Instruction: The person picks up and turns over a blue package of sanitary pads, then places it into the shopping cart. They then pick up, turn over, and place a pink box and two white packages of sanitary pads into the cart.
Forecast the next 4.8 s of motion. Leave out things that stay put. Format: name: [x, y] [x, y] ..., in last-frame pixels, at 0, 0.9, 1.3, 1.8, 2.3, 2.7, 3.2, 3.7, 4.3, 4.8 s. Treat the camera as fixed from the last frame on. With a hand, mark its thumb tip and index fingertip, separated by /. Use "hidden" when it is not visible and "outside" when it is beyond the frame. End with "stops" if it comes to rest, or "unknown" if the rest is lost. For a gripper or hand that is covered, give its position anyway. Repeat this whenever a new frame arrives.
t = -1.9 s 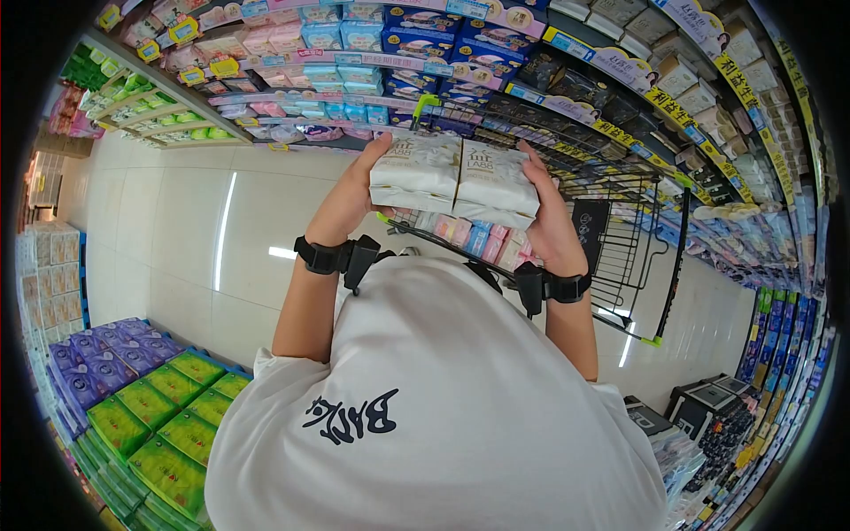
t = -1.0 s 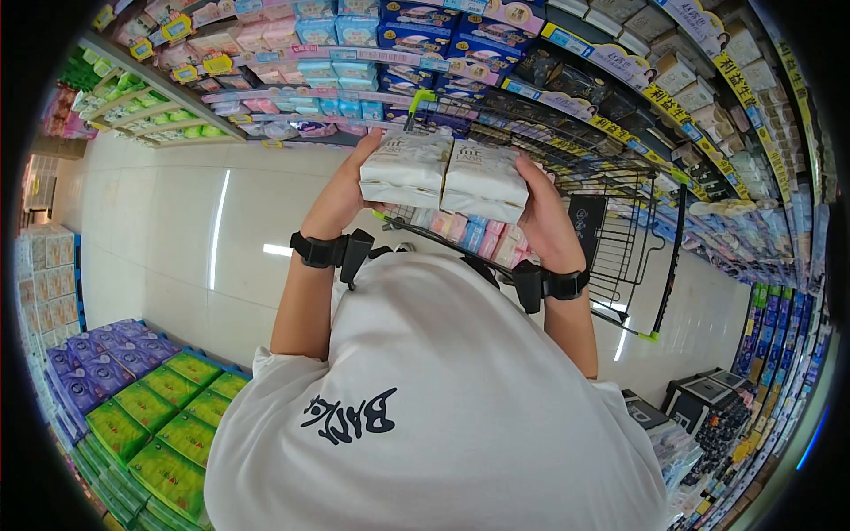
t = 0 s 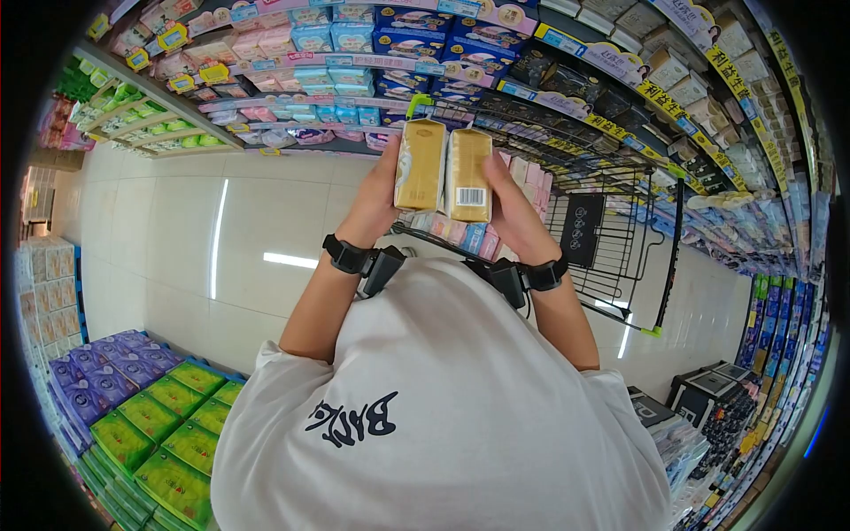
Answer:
white and gold sanitary pad pack: [421, 165] [398, 157] [410, 160] [399, 220] [405, 188] [402, 202] [402, 189] [386, 199] [398, 189] [440, 200]
white and gold sanitary pad pack: [469, 174] [497, 175] [487, 167] [503, 234] [484, 190] [469, 198] [463, 185] [450, 208] [464, 196] [508, 208]
left hand: [399, 141]/[420, 135] [346, 160]/[388, 129] [377, 149]/[396, 129] [400, 234]/[415, 183] [387, 168]/[389, 146] [388, 180]/[416, 194] [375, 180]/[406, 181] [379, 194]/[404, 183] [376, 178]/[392, 167] [415, 175]/[434, 181]
right hand: [486, 161]/[471, 147] [540, 184]/[508, 146] [523, 163]/[506, 138] [503, 264]/[488, 207] [506, 173]/[494, 154] [486, 171]/[463, 183] [491, 165]/[466, 160] [474, 177]/[441, 161] [501, 181]/[474, 173] [537, 209]/[505, 202]

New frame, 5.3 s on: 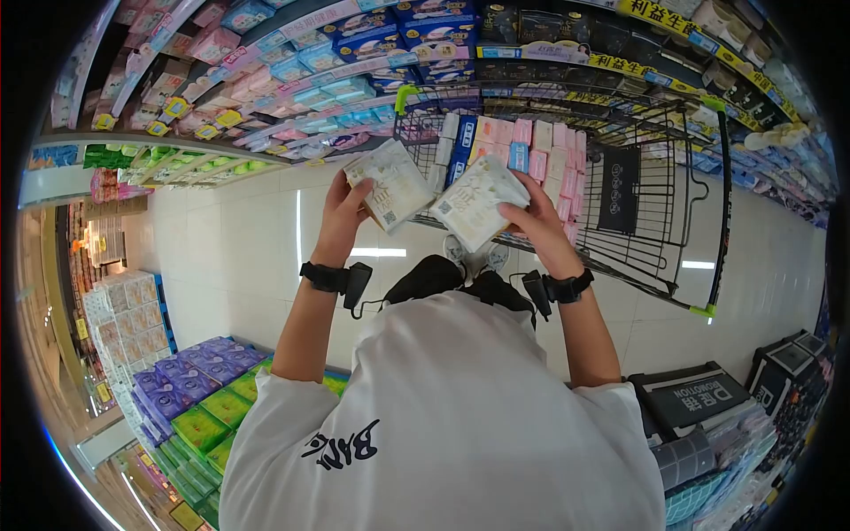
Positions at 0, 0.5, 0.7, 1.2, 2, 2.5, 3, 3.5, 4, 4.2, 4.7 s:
white and gold sanitary pad pack: [390, 183] [378, 194] [359, 171] [362, 189] [356, 203] [432, 139] [437, 121] [432, 129] stops
white and gold sanitary pad pack: [479, 203] [439, 206] [405, 181] [369, 224] [397, 224] [438, 189] [429, 198] [424, 197] [428, 191] [433, 196] [427, 199]
left hand: [368, 181]/[369, 167] [328, 181]/[372, 175] [308, 171]/[344, 156] [330, 156]/[362, 167] [349, 186]/[362, 189] [419, 127]/[440, 123] [440, 125]/[440, 127] [423, 143]/[422, 143] [423, 147]/[424, 148] [424, 170]/[428, 175] [425, 161]/[437, 175]
right hand: [505, 204]/[506, 174] [441, 179]/[445, 165] [405, 152]/[407, 150] [363, 187]/[374, 191] [404, 207]/[404, 205] [425, 198]/[449, 199] [427, 189]/[429, 194] [415, 193]/[424, 192] [418, 184]/[419, 187] [421, 192]/[424, 193] [421, 192]/[424, 198]

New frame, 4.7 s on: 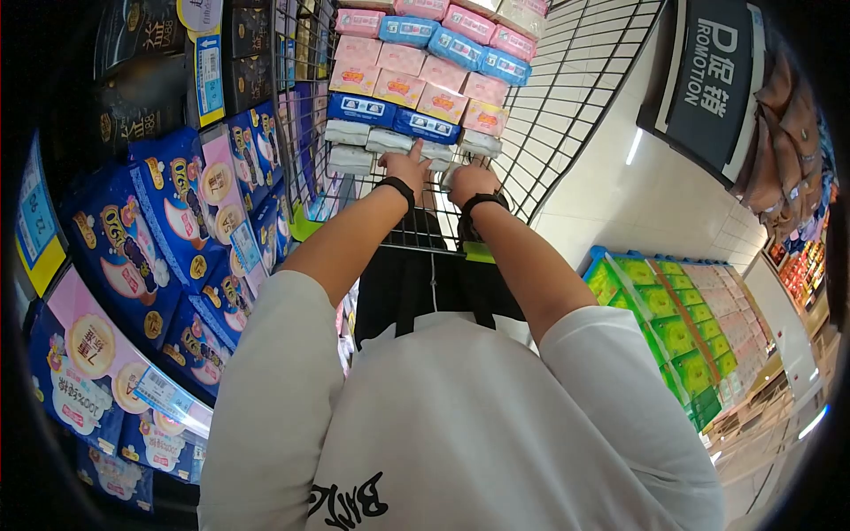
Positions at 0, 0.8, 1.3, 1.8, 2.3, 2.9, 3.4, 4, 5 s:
white and gold sanitary pad pack: [460, 174] [471, 151] [479, 156] stops
wire shopping cart with green corners: [445, 46] [445, 46] [445, 46] [445, 46] [445, 46] outside outside outside hidden
left hand: [408, 178]/[427, 159] [415, 195]/[408, 187] [421, 191]/[416, 170] [400, 173]/[381, 168] [400, 126]/[397, 123] [554, 227]/[529, 221] [529, 215]/[517, 212] [562, 170]/[550, 170] unknown
right hand: [457, 189]/[463, 183] [472, 163]/[474, 165] [421, 185]/[425, 173] [425, 201]/[431, 192] [500, 182]/[494, 175] [684, 183]/[669, 178] [720, 59]/[709, 33] unknown

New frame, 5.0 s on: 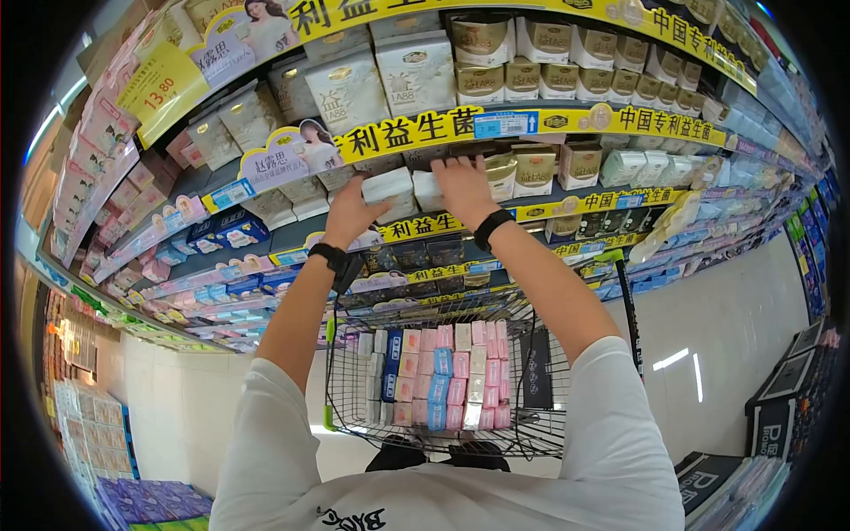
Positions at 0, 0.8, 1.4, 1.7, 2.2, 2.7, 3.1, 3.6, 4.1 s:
white and gold sanitary pad pack: [389, 194] [316, 404] [326, 472] [368, 515] [414, 468] [435, 472] [431, 491] [429, 454] [449, 469]
white and gold sanitary pad pack: [436, 189] [353, 421] [398, 505] [436, 530] [486, 484] [495, 484] [490, 496] [512, 483] [490, 474]
left hand: [388, 206]/[365, 180] [289, 407]/[294, 371] [310, 500]/[294, 440] outside/[353, 530] [399, 489]/[380, 443] [405, 485]/[428, 458] [404, 491]/[449, 490] [405, 465]/[428, 446] [466, 503]/[437, 462]
right hand: [448, 189]/[440, 167] [332, 434]/[373, 396] [369, 520]/[410, 484] outside [506, 499]/[515, 457] [534, 490]/[512, 465] [529, 499]/[502, 480] [530, 503]/[534, 468] [475, 496]/[522, 464]

